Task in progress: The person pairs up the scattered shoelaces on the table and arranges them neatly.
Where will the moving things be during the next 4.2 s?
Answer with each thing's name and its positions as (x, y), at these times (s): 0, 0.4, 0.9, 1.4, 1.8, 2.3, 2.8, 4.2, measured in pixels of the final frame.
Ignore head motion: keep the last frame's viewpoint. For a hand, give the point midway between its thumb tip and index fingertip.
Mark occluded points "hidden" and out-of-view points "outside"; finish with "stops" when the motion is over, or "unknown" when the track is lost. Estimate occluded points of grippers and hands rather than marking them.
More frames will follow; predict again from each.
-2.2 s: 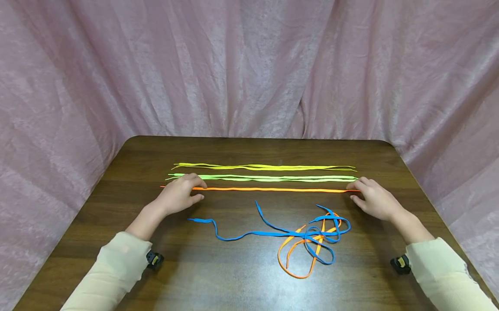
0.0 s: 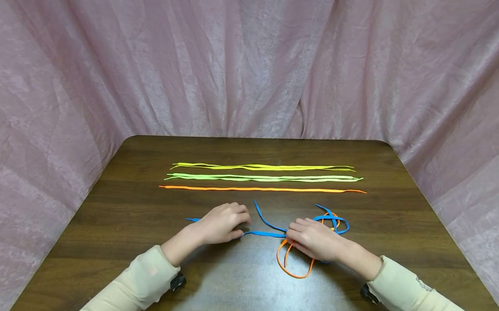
orange shoelace: (312, 263) (317, 248) (317, 246) (318, 248) (313, 249) (293, 231) (281, 228) (280, 210)
left hand: (244, 229) (252, 233) (270, 253) (273, 263) (264, 254) (236, 234) (212, 225) (178, 210)
right hand: (290, 242) (296, 221) (305, 208) (305, 210) (313, 208) (332, 203) (348, 201) (372, 206)

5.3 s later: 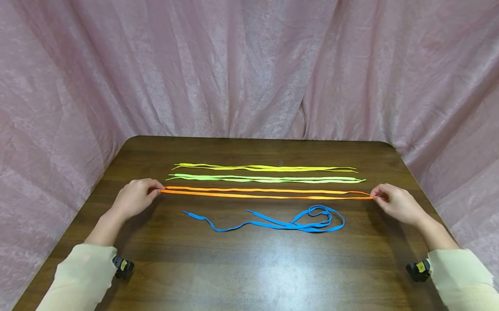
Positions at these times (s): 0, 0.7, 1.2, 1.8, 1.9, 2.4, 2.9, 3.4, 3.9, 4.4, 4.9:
left hand: (161, 190) (163, 186) (166, 185) (168, 188) (168, 188) (167, 188) (169, 186) (188, 193) (199, 212) (200, 221) (198, 217)
right hand: (370, 197) (365, 193) (365, 193) (365, 194) (365, 194) (365, 195) (362, 193) (346, 192) (329, 195) (314, 207) (304, 218)

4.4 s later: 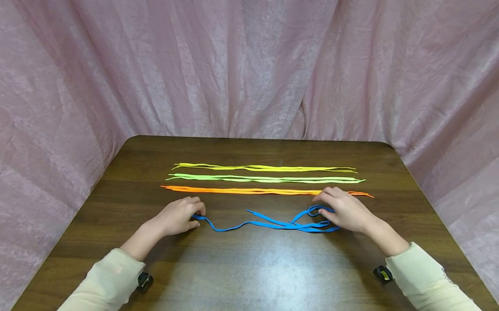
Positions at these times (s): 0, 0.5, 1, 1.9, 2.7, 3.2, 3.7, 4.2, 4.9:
blue shoelace: (277, 227) (276, 227) (269, 225) (264, 209) (265, 204) stops
left hand: (199, 221) (198, 217) (192, 202) (182, 199) (171, 198) (163, 199) (158, 200) (155, 201) (159, 198)
right hand: (314, 207) (303, 218) (299, 228) (307, 214) (329, 206) (342, 209) (354, 206) (363, 205) (366, 203)

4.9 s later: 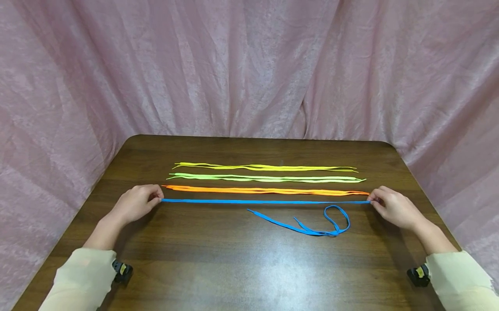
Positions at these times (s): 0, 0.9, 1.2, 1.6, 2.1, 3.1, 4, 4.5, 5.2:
blue shoelace: (337, 227) (337, 227) (337, 227) (337, 227) (337, 227) (337, 227) (312, 233) stops
left hand: (160, 198) (166, 197) (166, 200) (167, 200) (168, 198) (214, 199) (254, 214) (260, 218) (257, 218)
right hand: (367, 202) (365, 204) (367, 205) (365, 205) (362, 206) (328, 213) (315, 232) (315, 231) (321, 222)

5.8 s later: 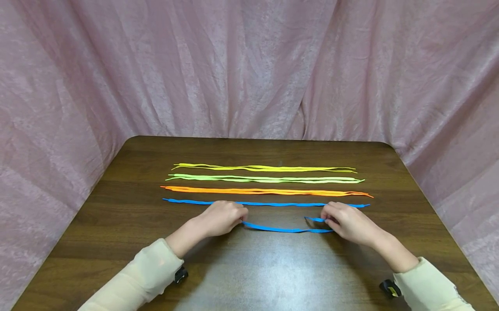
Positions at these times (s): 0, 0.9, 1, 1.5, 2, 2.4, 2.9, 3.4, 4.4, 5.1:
blue shoelace: (310, 231) (284, 224) (281, 223) (273, 216) (269, 210) (267, 208) stops
left hand: (240, 220) (191, 212) (187, 211) (173, 209) (166, 209) (162, 207) (158, 206) (161, 205) (163, 202) (164, 200)
right hand: (321, 220) (342, 211) (343, 211) (348, 209) (353, 208) (357, 207) (362, 207) (365, 210) (360, 208) (359, 208)

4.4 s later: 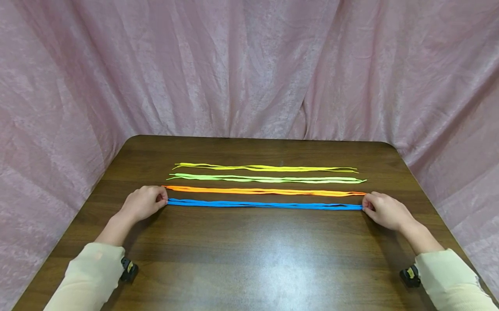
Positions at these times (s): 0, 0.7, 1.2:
right hand: (361, 209) (361, 209) (350, 200)

